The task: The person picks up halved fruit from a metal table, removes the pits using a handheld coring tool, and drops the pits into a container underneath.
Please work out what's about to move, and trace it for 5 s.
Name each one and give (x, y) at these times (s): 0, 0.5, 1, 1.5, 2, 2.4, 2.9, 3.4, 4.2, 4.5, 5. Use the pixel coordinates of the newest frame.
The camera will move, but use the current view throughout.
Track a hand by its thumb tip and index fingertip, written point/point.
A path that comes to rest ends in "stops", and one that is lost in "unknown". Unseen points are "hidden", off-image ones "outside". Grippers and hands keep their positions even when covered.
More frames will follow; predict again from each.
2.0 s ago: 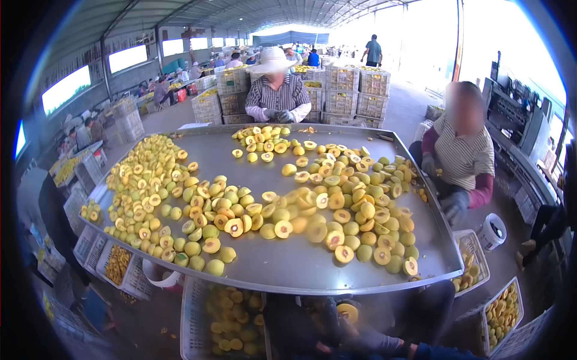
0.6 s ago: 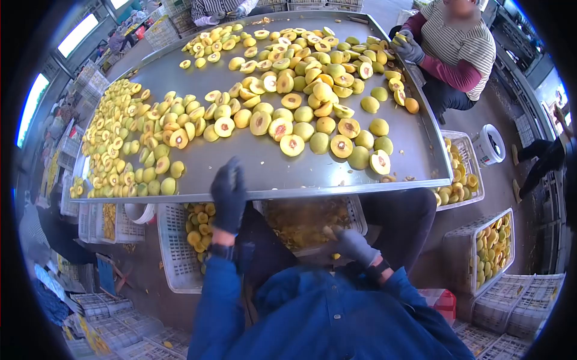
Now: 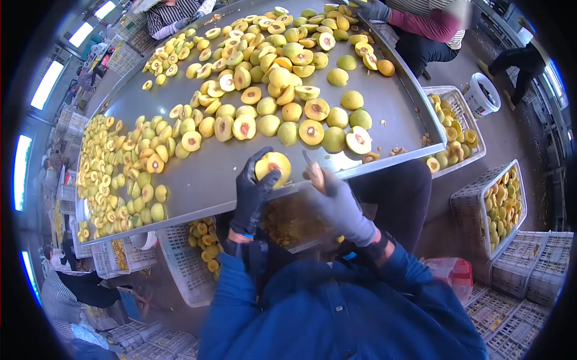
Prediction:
wooden-handled coring tool: (315, 174) (278, 217) (286, 230) (294, 239) (292, 247) (316, 213) (295, 232) (318, 218) (279, 219) (280, 222) (289, 242)
yellow peach half: (272, 168) (259, 216) (271, 222) (284, 229) (288, 234) (248, 214) hidden hidden hidden hidden hidden
yellow peach half: (244, 127) (244, 127) (244, 127) (244, 127) (244, 127) (244, 127) (244, 127) (250, 129) (263, 215) (267, 219) (276, 226)
left hand: (276, 168)/(270, 153) (265, 212)/(248, 190) (257, 218)/(260, 196) (260, 220)/(280, 204) (251, 219)/(291, 210) (218, 215)/(243, 190) (186, 222)/(178, 214) (255, 134)/(252, 113) (259, 208)/(244, 186) (250, 212)/(247, 187) (245, 216)/(264, 192)
right hand: (304, 188)/(309, 178) (286, 241)/(285, 222) (292, 251)/(294, 239) (297, 261)/(297, 249) (295, 270)/(298, 269) (320, 224)/(326, 215) (299, 242)/(306, 234) (320, 228)/(323, 219) (287, 245)/(291, 224) (287, 248)/(296, 230) (282, 261)/(281, 249)

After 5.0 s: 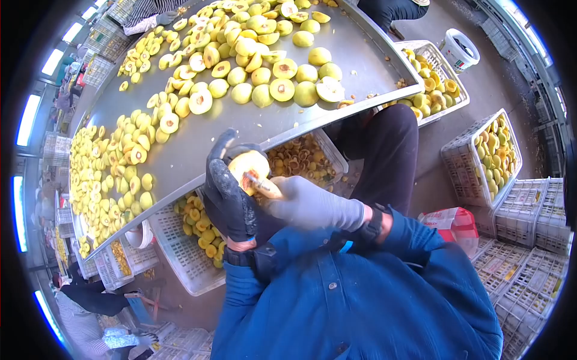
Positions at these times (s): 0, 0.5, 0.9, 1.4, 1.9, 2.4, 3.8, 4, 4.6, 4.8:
wooden-handled coring tool: (264, 186) (266, 197) (308, 171) (309, 181) (287, 172) (285, 113) (272, 184) (274, 182) (270, 196) (276, 195)
yellow peach half: (249, 171) (257, 178) (217, 172) hidden hidden hidden hidden hidden hidden hidden
yellow peach half: (200, 102) (200, 102) (200, 102) (200, 102) (208, 101) (242, 124) (260, 176) (259, 166) (261, 175) (269, 175)
left hand: (214, 160)/(233, 139) (218, 162)/(253, 147) (208, 169)/(207, 153) (192, 118)/(179, 112) (208, 106)/(203, 98) (233, 124)/(232, 111) (231, 164)/(248, 152) (237, 164)/(242, 149) (225, 162)/(257, 155) (238, 161)/(259, 156)
right hand: (258, 207)/(258, 196) (277, 223)/(276, 221) (310, 181)/(313, 177) (310, 192)/(311, 181) (292, 183)/(289, 171) (275, 131)/(287, 111) (291, 197)/(291, 186) (274, 203)/(270, 192) (274, 220)/(274, 215) (280, 212)/(280, 205)

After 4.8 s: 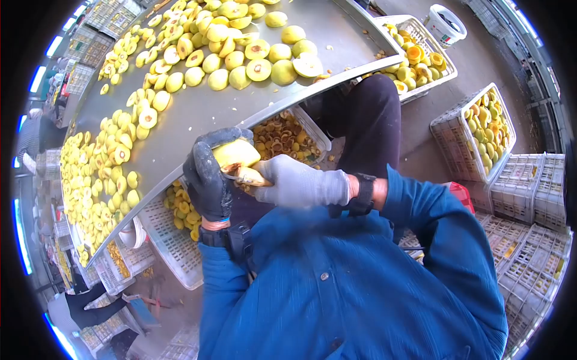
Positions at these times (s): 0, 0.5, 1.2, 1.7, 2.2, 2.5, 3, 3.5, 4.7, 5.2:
wooden-handled coring tool: (250, 177) (241, 178) (290, 154) (294, 162) (229, 116) (230, 145) (237, 151) (245, 158) (292, 149) (294, 160)
yellow peach half: (236, 156) (229, 158) (171, 210) hidden hidden hidden hidden hidden hidden hidden
yellow peach half: (148, 118) (148, 118) (148, 118) (152, 115) (209, 131) (199, 148) (216, 141) (226, 144) (171, 205) hidden
left hand: (202, 144)/(227, 138) (182, 147)/(200, 132) (159, 211)/(156, 205) (154, 115)/(143, 105) (205, 130)/(195, 114) (176, 147)/(183, 126) (185, 140)/(204, 117) (194, 133)/(221, 117) (156, 203)/(152, 198) (178, 92)/(163, 87)
right hand: (255, 194)/(255, 188) (255, 202)/(263, 206) (297, 162)/(299, 154) (294, 174)/(300, 164) (220, 129)/(220, 125) (229, 163)/(240, 149) (253, 184)/(253, 156) (245, 183)/(250, 183) (296, 160)/(297, 156) (296, 170)/(297, 165)

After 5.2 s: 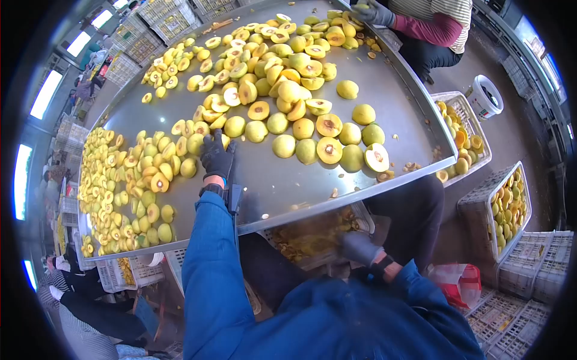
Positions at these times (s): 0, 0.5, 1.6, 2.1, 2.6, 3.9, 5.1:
wooden-handled coring tool: (339, 238) (313, 246) (319, 251) (323, 262) (326, 267) (317, 251) (304, 255)
yellow peach half: (221, 141) (260, 216) (302, 242) (309, 259) (307, 254) (303, 240) (267, 232)
left hand: (234, 141)/(219, 130) (255, 216)/(261, 201) (286, 242)/(293, 219) (295, 264)/(301, 236) (277, 245)/(305, 221) (270, 233)/(302, 212) (233, 236)/(256, 210)
right hand: (339, 247)/(341, 241) (312, 262)/(319, 250) (320, 277)/(316, 266) (324, 282)/(333, 270) (325, 292)/(315, 279) (324, 270)/(329, 256) (308, 259)/(311, 249)

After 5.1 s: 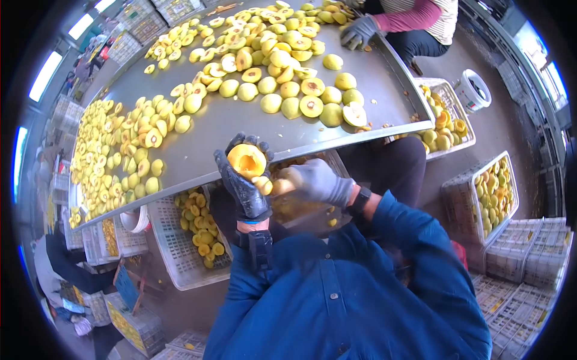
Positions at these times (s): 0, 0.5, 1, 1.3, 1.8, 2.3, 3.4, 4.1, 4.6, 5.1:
wooden-handled coring tool: (280, 186) (306, 196) (311, 196) (307, 194) (279, 172) (280, 182) (301, 184) (303, 194) (313, 188) (276, 174)
yellow peach half: (247, 161) (192, 215) hidden hidden hidden hidden hidden hidden hidden hidden
yellow peach half: (229, 88) (229, 88) (230, 85) (230, 115) (259, 162) (267, 168) (256, 164) hidden hidden hidden
yellow peach half: (248, 91) (248, 91) (248, 91) (248, 91) (248, 91) (248, 91) (248, 91) (248, 91) (242, 121) (258, 167)
left hand: (216, 156)/(240, 138) (176, 213)/(177, 206) (236, 96)/(234, 76) (236, 116)/(228, 106) (244, 160)/(249, 145) (250, 159)/(256, 152) (230, 155)/(252, 144) (231, 119)/(226, 101) (247, 125)/(242, 109) (247, 175)/(228, 161)
right hand: (284, 191)/(287, 180) (311, 204)/(311, 198) (310, 206)/(314, 195) (307, 202)/(314, 195) (279, 188)/(289, 180) (280, 209)/(280, 186) (303, 199)/(305, 193) (305, 201)/(311, 200) (314, 193)/(319, 193) (287, 211)/(279, 173)

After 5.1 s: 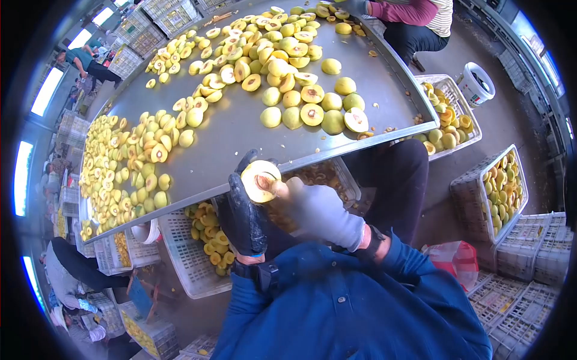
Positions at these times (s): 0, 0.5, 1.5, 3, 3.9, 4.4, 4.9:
wooden-handled coring tool: (279, 188) (279, 194) (299, 201) (294, 215) (317, 190) hidden hidden
yellow peach half: (261, 181) (262, 183) (276, 189) (282, 198) (244, 183) hidden hidden
left hand: (250, 190)/(231, 177) (241, 185)/(252, 168) (254, 200)/(264, 170) (268, 185)/(278, 178) (215, 183)/(233, 169) (212, 159)/(194, 147) (286, 135)/(278, 113)
right hand: (291, 224)/(281, 188) (286, 215)/(290, 202) (303, 228)/(298, 222) (298, 237)/(297, 234) (323, 197)/(327, 191) (323, 197)/(325, 192) (321, 197)/(324, 195)

